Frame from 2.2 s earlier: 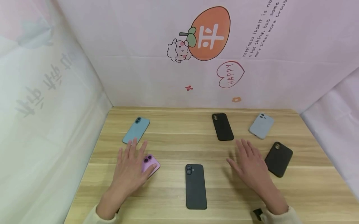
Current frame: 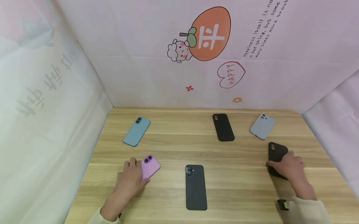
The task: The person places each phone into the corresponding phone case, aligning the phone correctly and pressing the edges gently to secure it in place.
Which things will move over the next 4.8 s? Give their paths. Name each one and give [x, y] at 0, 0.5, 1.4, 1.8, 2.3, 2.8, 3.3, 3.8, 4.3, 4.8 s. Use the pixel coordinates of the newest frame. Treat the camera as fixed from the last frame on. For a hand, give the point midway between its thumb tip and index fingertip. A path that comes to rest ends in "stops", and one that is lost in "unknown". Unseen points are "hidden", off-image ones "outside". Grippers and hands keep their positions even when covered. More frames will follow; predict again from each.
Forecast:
pink phone: [144, 170] [143, 170] [143, 171] [144, 172] [145, 159] [149, 160] [158, 161] [166, 160] [171, 160] [178, 160]
black phone case: [279, 160] [278, 158] [273, 156] [272, 155] [270, 151] [264, 147] [251, 143] [236, 142] [219, 144] [207, 146]
left hand: [147, 172] [147, 172] [147, 173] [148, 174] [147, 159] [154, 151] [164, 151] [172, 150] [177, 150] [183, 150]
right hand: [284, 159] [284, 160] [281, 154] [278, 152] [274, 152] [267, 148] [252, 140] [237, 137] [220, 140] [209, 145]

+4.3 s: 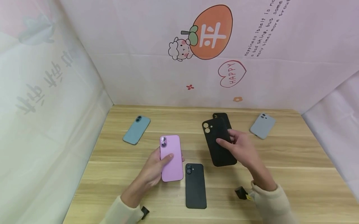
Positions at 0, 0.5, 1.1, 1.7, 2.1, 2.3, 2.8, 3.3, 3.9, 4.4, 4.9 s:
pink phone: [171, 158] [178, 159] [182, 159] [185, 163] [186, 162] [187, 162] [188, 161] [191, 165] [194, 169] stops
black phone case: [219, 142] [207, 145] [198, 147] [187, 150] [186, 150] [186, 150] [186, 153] [191, 158] [194, 166] [194, 167] [193, 169]
left hand: [177, 149] [183, 149] [186, 145] [188, 143] [189, 144] [189, 144] [190, 146] [195, 151] [200, 157] stops
right hand: [220, 139] [209, 143] [198, 144] [188, 146] [188, 146] [191, 144] [201, 137] [199, 133] [191, 142] [190, 145] [188, 147]

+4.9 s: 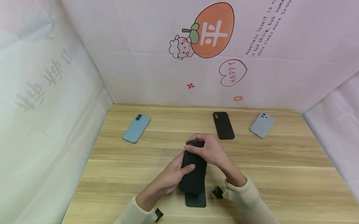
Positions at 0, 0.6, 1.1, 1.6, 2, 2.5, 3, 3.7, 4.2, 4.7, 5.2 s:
pink phone: [194, 168] [193, 168] [194, 168] [194, 169] [190, 164] [190, 164] [190, 165] [191, 165] [192, 165] [188, 160] [183, 152]
black phone case: [194, 167] [193, 168] [194, 168] [194, 169] [190, 164] [190, 164] [190, 165] [191, 165] [192, 165] [188, 160] [183, 152]
left hand: [199, 157] [199, 158] [200, 160] [201, 160] [196, 155] [195, 156] [196, 156] [197, 155] [194, 155] [189, 151] [183, 144]
right hand: [188, 146] [192, 141] [192, 143] [194, 142] [199, 141] [200, 144] [200, 144] [202, 144] [202, 144] [199, 145] [194, 154]

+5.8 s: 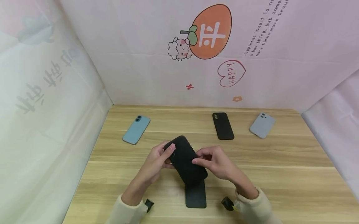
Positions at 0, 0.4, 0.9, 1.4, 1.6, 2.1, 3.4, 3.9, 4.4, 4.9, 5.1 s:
pink phone: [186, 161] [191, 171] [189, 162] [186, 157] [186, 156] [186, 157] [184, 153] [182, 151] [182, 152] [181, 155] [182, 160]
black phone case: [186, 161] [191, 171] [189, 162] [186, 157] [186, 156] [186, 157] [184, 153] [182, 151] [182, 152] [181, 155] [182, 160]
left hand: [182, 147] [190, 162] [185, 153] [180, 148] [179, 148] [179, 148] [176, 145] [174, 144] [174, 144] [174, 146] [178, 150]
right hand: [197, 162] [199, 170] [202, 156] [206, 151] [207, 151] [208, 151] [206, 153] [202, 161] [201, 164] [199, 163] [198, 162]

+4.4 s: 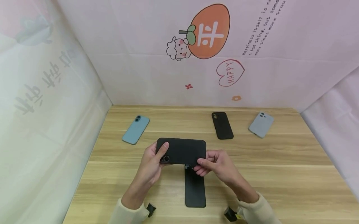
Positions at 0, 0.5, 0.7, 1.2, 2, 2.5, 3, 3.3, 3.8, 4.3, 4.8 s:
pink phone: [181, 151] [180, 154] [182, 159] [180, 170] [170, 165] [158, 171] [149, 173] stops
black phone case: [181, 151] [180, 154] [182, 159] [180, 170] [170, 165] [158, 171] [149, 173] stops
left hand: [173, 143] [174, 145] [177, 150] [180, 159] [170, 158] [160, 164] [152, 167] [151, 168] [148, 167] stops
right hand: [200, 163] [199, 163] [198, 161] [186, 167] [180, 165] [180, 167] [197, 155] [207, 148] [213, 145] [217, 144] [219, 144]

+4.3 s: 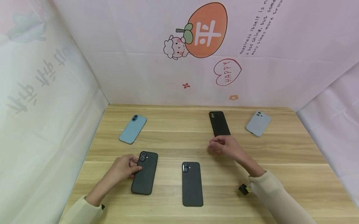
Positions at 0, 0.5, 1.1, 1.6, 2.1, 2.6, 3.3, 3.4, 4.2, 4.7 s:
dark gray phone: [192, 184] [192, 184] [192, 184] [192, 184] [192, 184] [193, 183] [192, 178] [191, 178] [188, 175] [188, 174]
left hand: [143, 166] [142, 166] [147, 161] [174, 167] [188, 177] [196, 174] [195, 178] [194, 178] [193, 175] [193, 170]
right hand: [214, 143] [217, 144] [221, 140] [230, 128] [230, 123] [225, 123] [223, 125] stops

